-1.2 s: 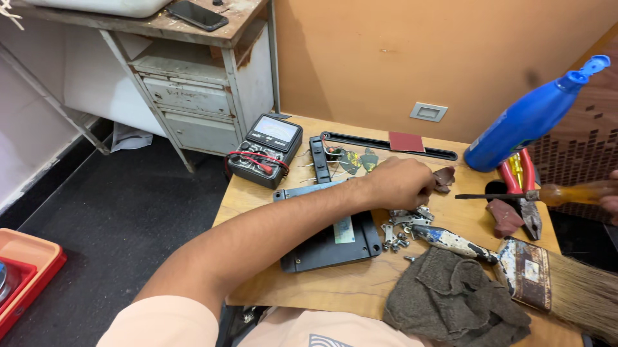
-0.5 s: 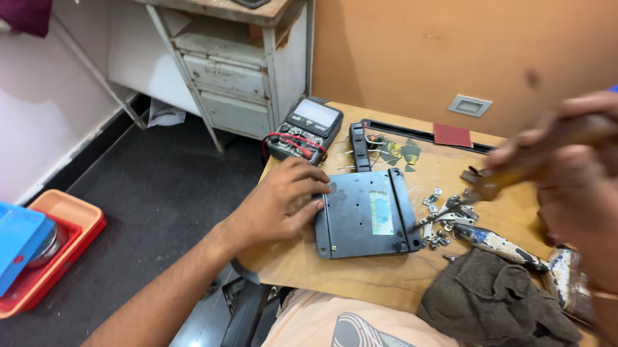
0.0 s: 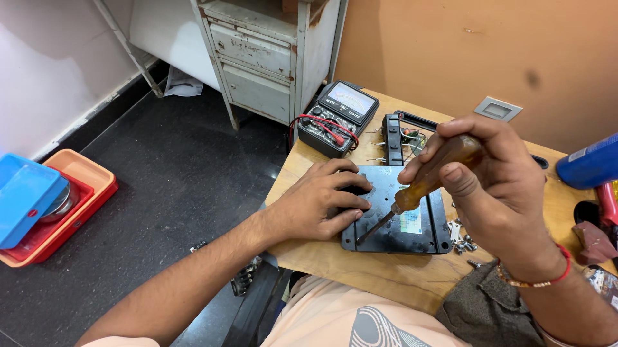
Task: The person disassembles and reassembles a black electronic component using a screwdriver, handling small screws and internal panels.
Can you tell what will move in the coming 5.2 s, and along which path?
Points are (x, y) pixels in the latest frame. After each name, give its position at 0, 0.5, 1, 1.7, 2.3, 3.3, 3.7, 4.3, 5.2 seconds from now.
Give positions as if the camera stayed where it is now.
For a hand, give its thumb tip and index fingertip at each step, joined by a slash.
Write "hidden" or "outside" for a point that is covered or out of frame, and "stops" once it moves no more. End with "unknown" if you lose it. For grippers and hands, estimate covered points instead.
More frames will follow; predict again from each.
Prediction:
amber-handled screwdriver: (409, 198) (398, 198) (382, 203) (373, 204) (389, 201) (384, 206) (381, 210) (380, 209) (385, 200)
left hand: (355, 218)/(364, 208) (352, 218)/(364, 209) (353, 218)/(361, 211) (362, 215)/(363, 204) (365, 215)/(367, 207) (375, 238)/(378, 229) (373, 240)/(375, 230) (377, 242)/(372, 229) (374, 227)/(376, 222)
right hand: (446, 170)/(442, 133) (435, 175)/(425, 129) (405, 184)/(385, 139) (384, 158)/(386, 144) (409, 180)/(406, 152) (418, 200)/(395, 184) (400, 206)/(389, 178) (398, 202)/(384, 170) (407, 197)/(396, 159)

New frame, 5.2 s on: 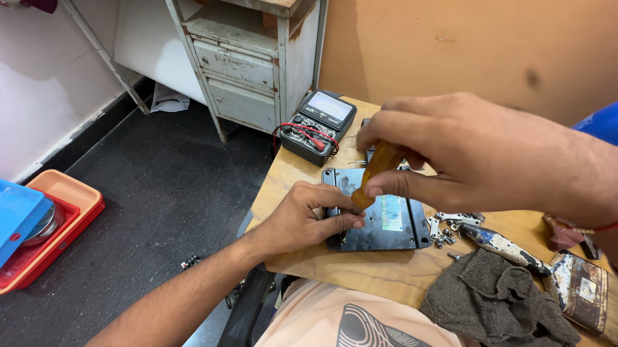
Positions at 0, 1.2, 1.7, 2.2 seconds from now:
amber-handled screwdriver: (364, 197) (452, 176) hidden hidden
left hand: (357, 224)/(359, 219) (345, 259)/(340, 248) (476, 225)/(470, 221) (488, 207)/(497, 194)
right hand: (381, 192)/(370, 157) (500, 158)/(496, 137) unknown

